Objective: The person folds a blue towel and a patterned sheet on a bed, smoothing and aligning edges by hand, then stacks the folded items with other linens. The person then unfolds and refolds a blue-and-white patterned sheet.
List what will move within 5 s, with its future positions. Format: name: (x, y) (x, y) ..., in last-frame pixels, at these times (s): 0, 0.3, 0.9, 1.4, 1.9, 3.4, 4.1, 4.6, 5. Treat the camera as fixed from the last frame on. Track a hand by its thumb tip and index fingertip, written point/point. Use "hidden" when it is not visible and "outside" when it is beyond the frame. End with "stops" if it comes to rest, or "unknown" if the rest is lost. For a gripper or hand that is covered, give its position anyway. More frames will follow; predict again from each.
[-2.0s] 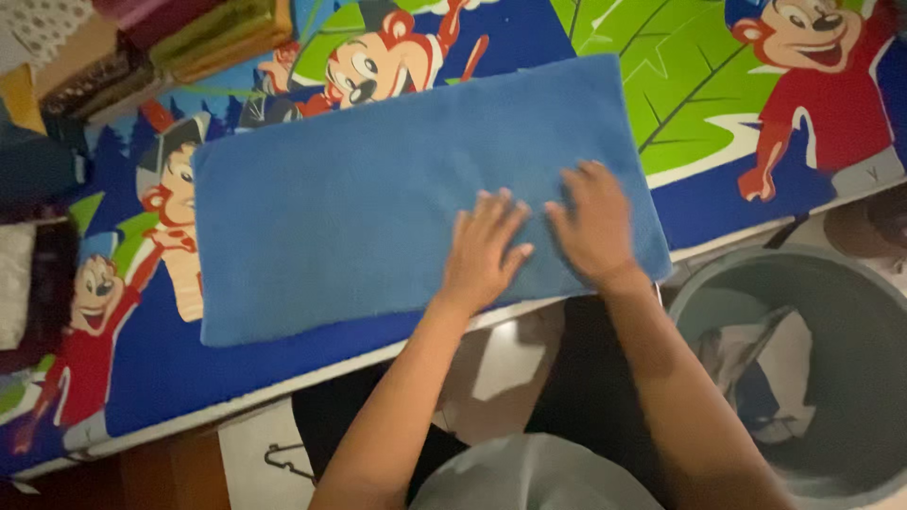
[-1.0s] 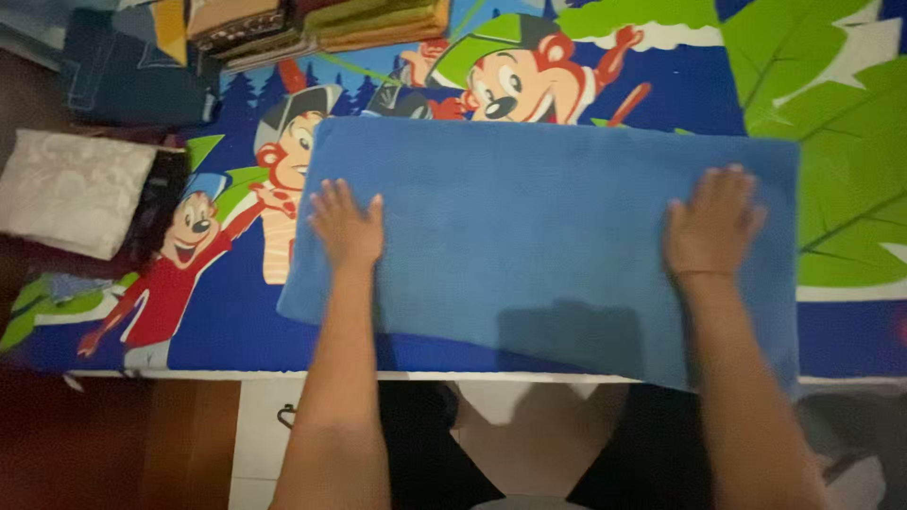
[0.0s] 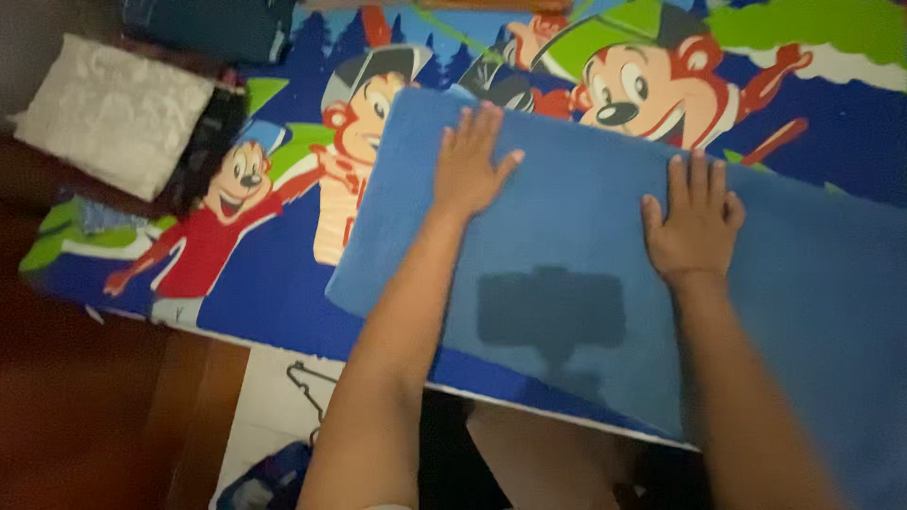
blue towel: (631, 290) (631, 290) (631, 290) (631, 290) (618, 336) (543, 293) (591, 353) (593, 350) (609, 346)
left hand: (511, 158)/(482, 110) (479, 179)/(452, 145) (575, 286)/(565, 237) outside (877, 343)/outside (587, 265)/(582, 222) (603, 424)/(599, 376) (715, 354)/(743, 307) (750, 332)/(789, 294)
right hand: (643, 205)/(676, 161) (651, 211)/(683, 168) (863, 329)/outside (778, 498)/(853, 506) (761, 488)/(780, 479) (574, 430)/(567, 407) (742, 465)/(771, 431) (705, 389)/(766, 360) (669, 392)/(697, 353)

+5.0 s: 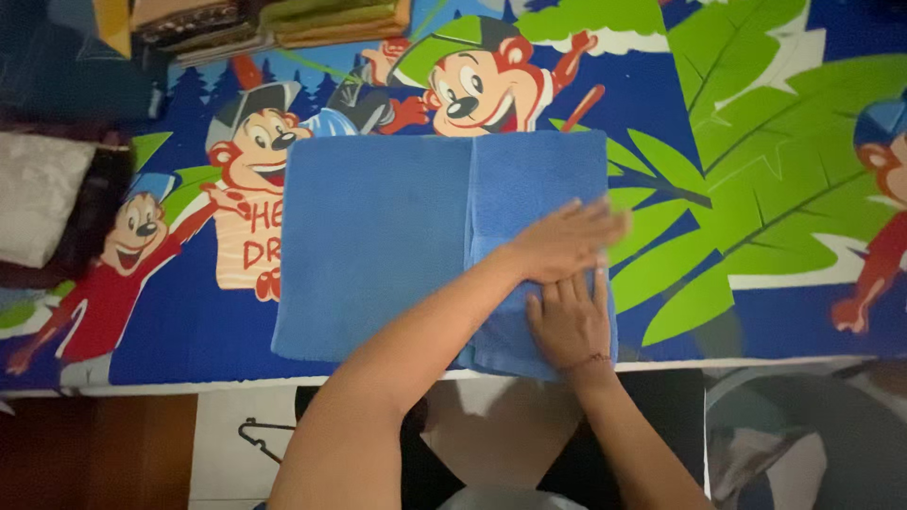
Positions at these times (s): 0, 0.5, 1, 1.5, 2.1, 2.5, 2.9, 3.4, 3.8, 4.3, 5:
blue towel: (446, 248) (446, 248) (446, 248) (446, 248) (446, 248) (446, 248) (446, 248) (454, 260) (408, 257) (367, 260) (449, 267)
left hand: (589, 238)/(607, 200) (592, 218)/(587, 169) (591, 265)/(594, 221) (596, 253)/(610, 209) (573, 325)/(582, 274) (516, 190)/(497, 150) (519, 280)/(505, 239) (554, 259)/(509, 216) (466, 219)/(497, 202) (389, 260)/(373, 223) (558, 223)/(511, 222)
right hand: (532, 297)/(545, 259) (538, 293)/(557, 256) (558, 294)/(580, 254) (539, 304)/(561, 263) (538, 325)/(559, 273) (513, 288)/(534, 248) (544, 224)/(562, 183) (600, 279)/(627, 242) (482, 230)/(518, 159) (454, 256)/(488, 221) (687, 262)/(671, 257)

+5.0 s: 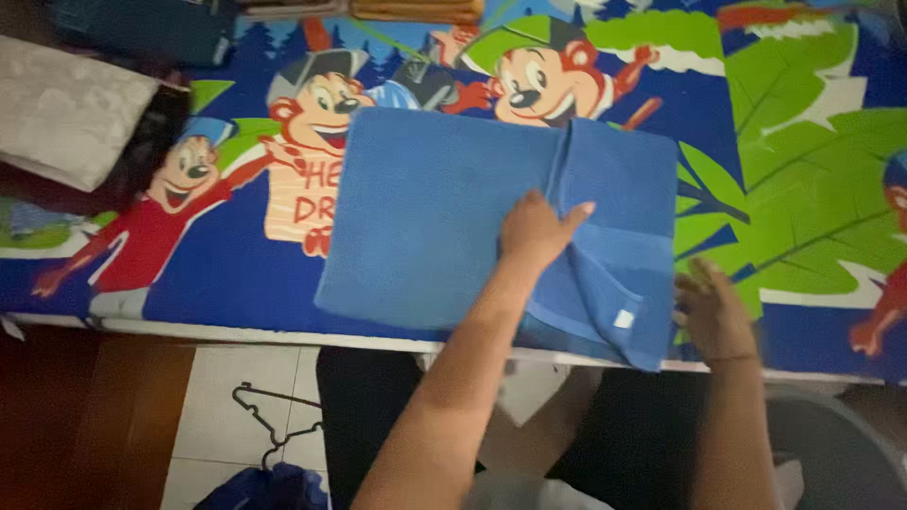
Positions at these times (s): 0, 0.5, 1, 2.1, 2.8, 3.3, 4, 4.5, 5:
blue towel: (499, 234) (516, 221) (491, 233) (486, 225) (484, 213) (411, 205) (402, 204) (445, 220) (436, 208)
left hand: (596, 213)/(545, 208) (593, 238)/(594, 164) (522, 273)/(505, 207) (563, 217)/(562, 173) (663, 202)/(642, 142) (502, 138)/(497, 66) (378, 222)/(359, 204) (447, 162)/(457, 120) (362, 211)/(326, 194)
right hand: (711, 265)/(690, 262) (573, 310)/(604, 274) (518, 309)/(516, 283) (534, 274)/(548, 232) (595, 324)/(637, 306) (470, 318)/(471, 288) (458, 196)/(467, 183) (432, 325)/(427, 317) (520, 200)/(543, 180)

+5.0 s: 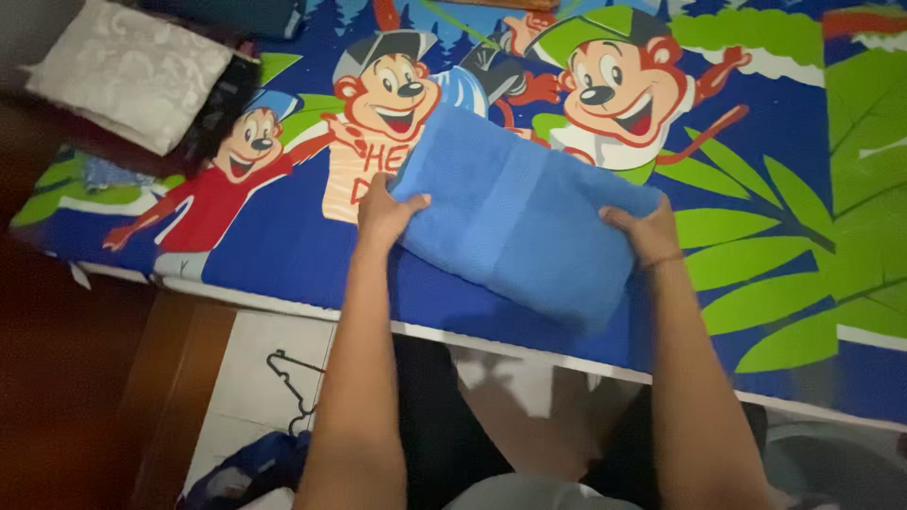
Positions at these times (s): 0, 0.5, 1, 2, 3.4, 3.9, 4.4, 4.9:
blue towel: (517, 215) (501, 236) (510, 242) (496, 235) (496, 246) (497, 245) (508, 245) (501, 251)
left hand: (430, 203)/(394, 179) (445, 152)/(410, 125) (429, 155)/(413, 141) (541, 176)/(550, 140) (574, 263)/(582, 223) (582, 217)/(584, 188) (439, 157)/(401, 139) (450, 174)/(411, 144)
right hand: (599, 214)/(624, 195) (570, 302)/(605, 288) (585, 287)/(601, 287) (520, 250)/(558, 206) (569, 257)/(591, 233) (569, 277)/(594, 269) (537, 232)/(543, 187) (496, 155)/(520, 115)

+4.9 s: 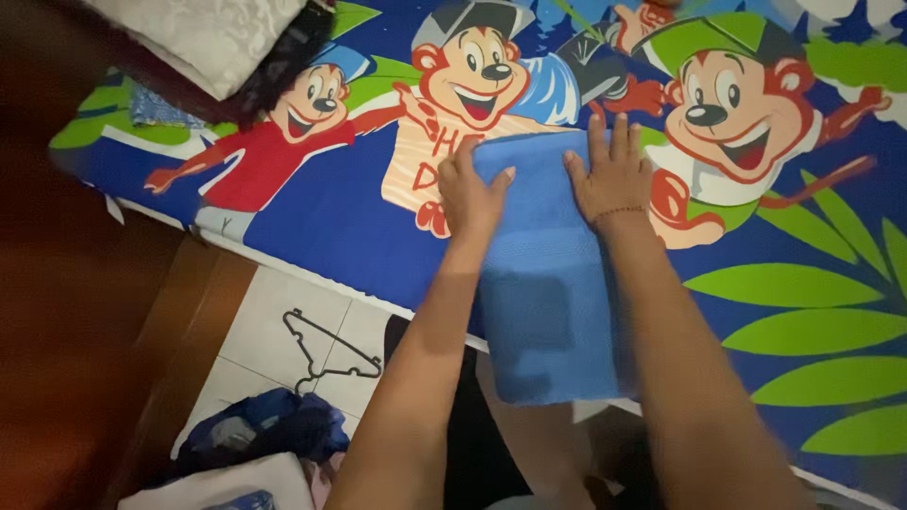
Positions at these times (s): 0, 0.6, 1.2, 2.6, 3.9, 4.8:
blue towel: (556, 262) (550, 249) (551, 234) (639, 232) (643, 226) (650, 238)
left hand: (513, 174)/(477, 136) (568, 248)/(544, 195) (521, 277)/(456, 243) (570, 288)/(538, 236) (576, 353)/(604, 313) (565, 343)/(568, 338)
right hand: (565, 159)/(597, 118) (580, 205)/(608, 163) (602, 282)/(671, 241) (701, 286)/(733, 277) (714, 236)/(732, 222) (645, 377)/(649, 334)

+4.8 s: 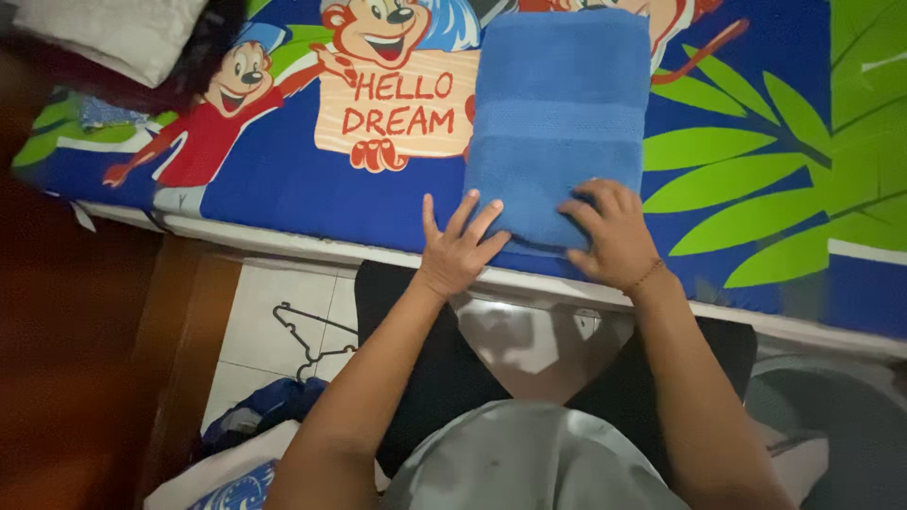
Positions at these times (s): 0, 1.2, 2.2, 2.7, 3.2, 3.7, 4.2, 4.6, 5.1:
blue towel: (558, 133) (564, 131) (556, 145) (561, 140) (561, 140) (541, 158) (530, 184) (529, 175) outside
left hand: (499, 241)/(501, 237) (514, 231)/(511, 223) (489, 259)/(484, 260) (545, 228)/(542, 178) (545, 172)/(539, 132) (511, 94)/(485, 49) (468, 191)/(455, 179) (463, 192)/(454, 172) outside
right hand: (571, 254)/(562, 209) (572, 223)/(573, 189) (608, 264)/(598, 214) (550, 233)/(551, 192) (558, 188)/(561, 146) (583, 119)/(630, 77) (584, 207)/(585, 207) (581, 217)/(590, 221) outside

